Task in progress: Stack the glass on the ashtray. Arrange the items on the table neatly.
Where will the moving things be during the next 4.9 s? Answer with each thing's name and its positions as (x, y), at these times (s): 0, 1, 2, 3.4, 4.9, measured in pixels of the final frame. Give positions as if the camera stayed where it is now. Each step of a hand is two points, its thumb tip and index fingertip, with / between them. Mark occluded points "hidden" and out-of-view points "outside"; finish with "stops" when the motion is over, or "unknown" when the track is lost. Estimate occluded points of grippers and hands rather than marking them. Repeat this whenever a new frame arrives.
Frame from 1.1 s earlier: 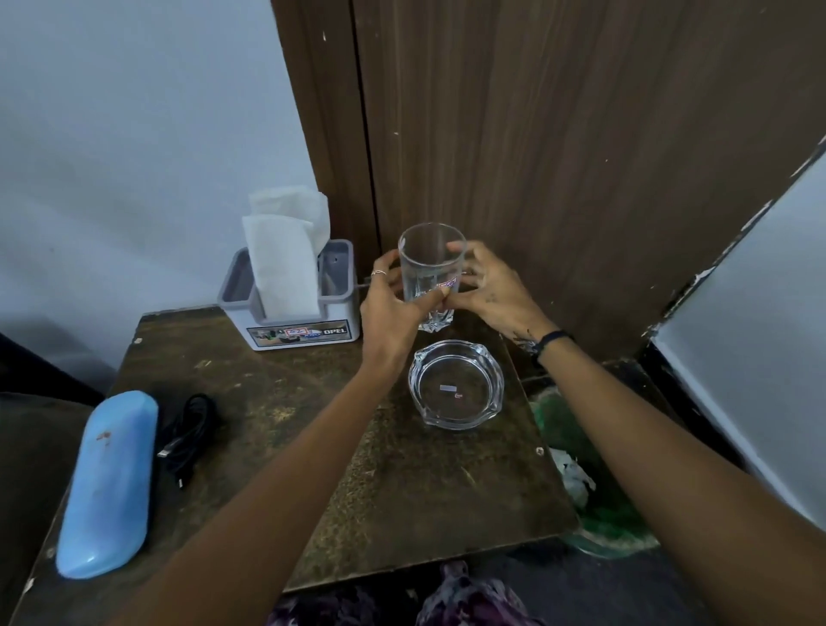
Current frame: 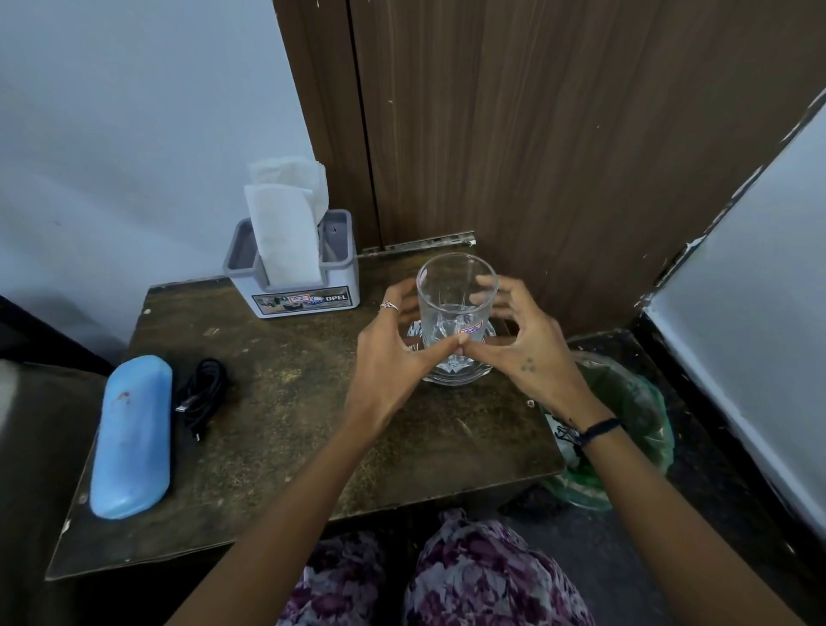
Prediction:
clear drinking glass: (456, 314) (445, 268) (426, 241) stops
round glass ashtray: (450, 358) (443, 308) (427, 280) stops
coiled black cable: (201, 394) (201, 394) (201, 394) (188, 385) (193, 303)
grey tissue holder with tissues: (294, 267) (294, 267) (294, 267) (294, 267) (315, 265)
left hand: (472, 335)/(426, 275) (429, 319)/(409, 286) (413, 289)/(401, 274) (160, 408)/(181, 397) (276, 288)/(243, 243)
right hand: (451, 339)/(474, 275) (447, 330)/(472, 279) (433, 300)/(453, 254) (206, 400)/(198, 365) (347, 287)/(366, 255)

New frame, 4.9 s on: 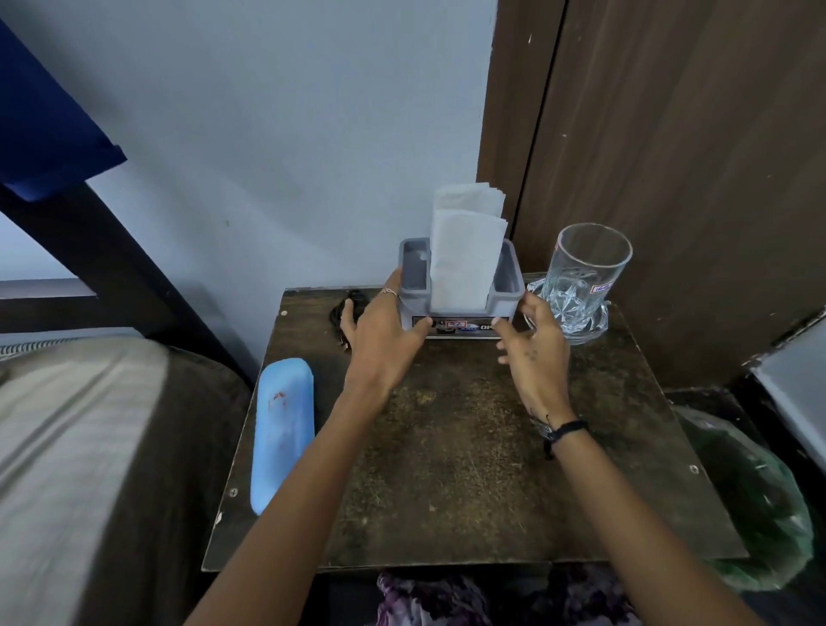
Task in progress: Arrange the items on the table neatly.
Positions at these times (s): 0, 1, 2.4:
coiled black cable: (346, 314) (384, 314) (377, 320)
blue glasses case: (283, 432) (283, 432) (317, 337)
left hand: (426, 309)/(398, 260) (381, 327)/(368, 320) (315, 390)/(288, 334)
right hand: (494, 316)/(513, 285) (384, 351)/(388, 298) (315, 383)/(341, 344)

